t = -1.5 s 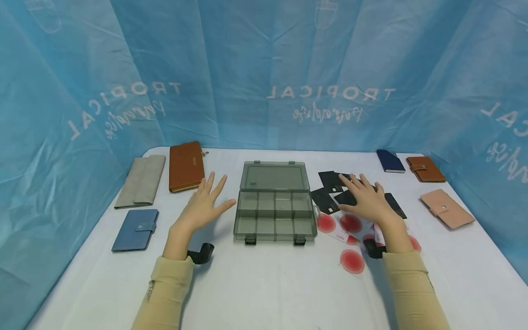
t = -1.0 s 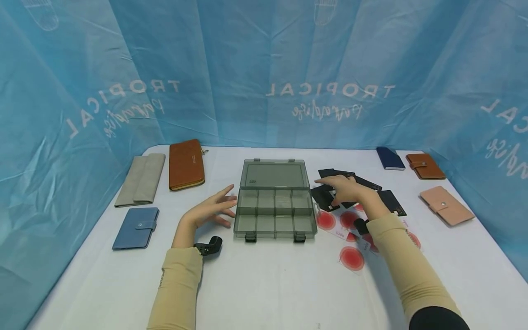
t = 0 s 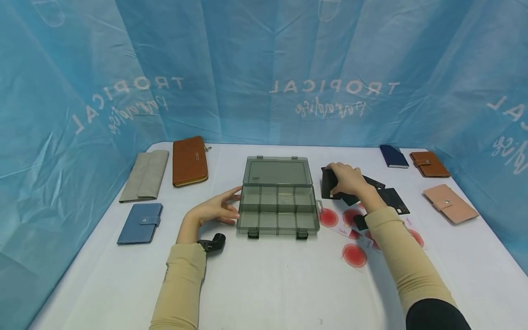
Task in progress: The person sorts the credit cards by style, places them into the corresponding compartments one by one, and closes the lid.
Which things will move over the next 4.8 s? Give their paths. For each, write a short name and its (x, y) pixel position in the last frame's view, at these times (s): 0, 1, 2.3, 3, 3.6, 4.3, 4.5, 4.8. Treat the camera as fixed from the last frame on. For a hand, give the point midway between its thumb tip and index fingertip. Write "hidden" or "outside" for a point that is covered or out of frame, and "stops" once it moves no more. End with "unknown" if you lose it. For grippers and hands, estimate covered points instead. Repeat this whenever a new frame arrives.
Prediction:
black credit card: (329, 183) (307, 170) (258, 196) stops
right hand: (322, 179) (307, 161) (264, 191) (259, 192) (261, 190) (318, 179) (333, 181) (352, 188)

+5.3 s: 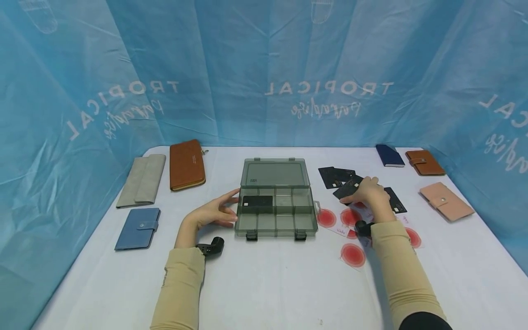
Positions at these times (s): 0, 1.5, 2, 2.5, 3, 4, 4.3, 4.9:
black credit card: (349, 188) (292, 193) (291, 199) stops
black credit card: (366, 184) (366, 184) (366, 184) (366, 184) (360, 183) (352, 182) (342, 179) (304, 171)
right hand: (349, 191) (291, 186) (288, 193) (291, 190) (331, 178) (339, 177) (331, 167) (304, 160)

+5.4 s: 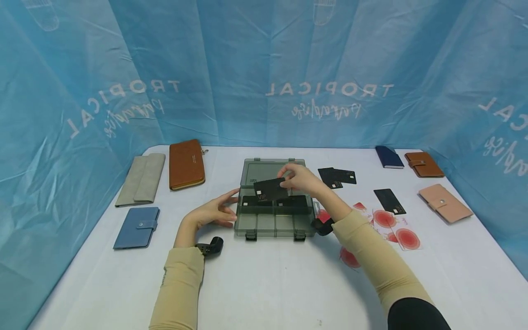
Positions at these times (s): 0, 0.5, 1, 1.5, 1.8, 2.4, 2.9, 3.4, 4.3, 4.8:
black credit card: (271, 189) (259, 197) (257, 199) stops
black credit card: (344, 176) (344, 176) (344, 176) (344, 176) (341, 177) (338, 178) (343, 180) (313, 175) (292, 199) (291, 201)
right hand: (273, 181) (262, 192) (260, 196) (298, 166) (320, 169) (329, 178) (326, 168) (313, 164) (294, 196) (299, 186)

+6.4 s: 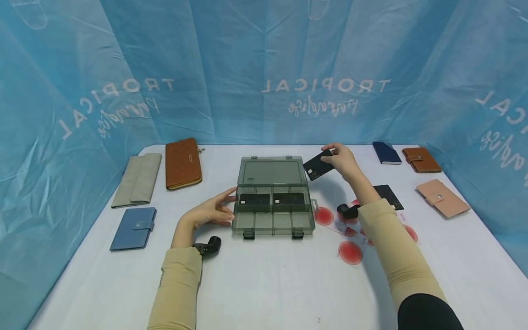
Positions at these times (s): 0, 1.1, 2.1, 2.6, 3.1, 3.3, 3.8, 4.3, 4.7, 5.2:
black credit card: (318, 165) (254, 197) stops
black credit card: (389, 197) (389, 197) (389, 197) (383, 196) (378, 194) (371, 191) (345, 176) (305, 180) (292, 193) (290, 197)
right hand: (315, 154) (257, 191) (320, 177) unknown

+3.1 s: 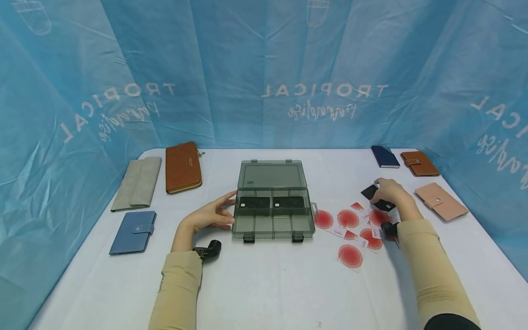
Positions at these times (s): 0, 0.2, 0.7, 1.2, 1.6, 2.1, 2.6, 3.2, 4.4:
black credit card: (377, 197) (370, 194) (344, 179) (305, 183) (292, 196) (290, 200) stops
red and white credit card: (328, 223) (328, 223) (328, 223) (328, 223) (328, 223) (328, 223) (328, 223) (334, 213) (258, 219)
right hand: (366, 192) (357, 186) (341, 165) (309, 176) (294, 189) (294, 197) (314, 206) (324, 205) (262, 210)

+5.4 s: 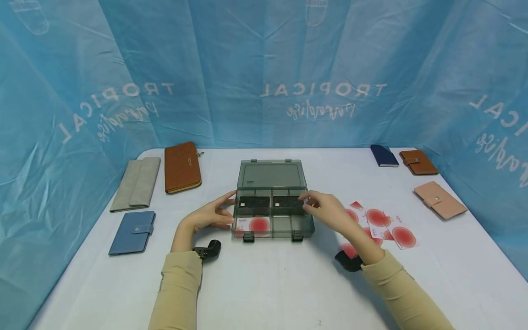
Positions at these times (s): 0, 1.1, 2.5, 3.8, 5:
red and white credit card: (353, 214) (342, 209) (291, 224) stops
red and white credit card: (402, 234) (402, 234) (402, 234) (403, 235) (330, 193)
right hand: (295, 204) (338, 206) (285, 215) (387, 223) (335, 189)

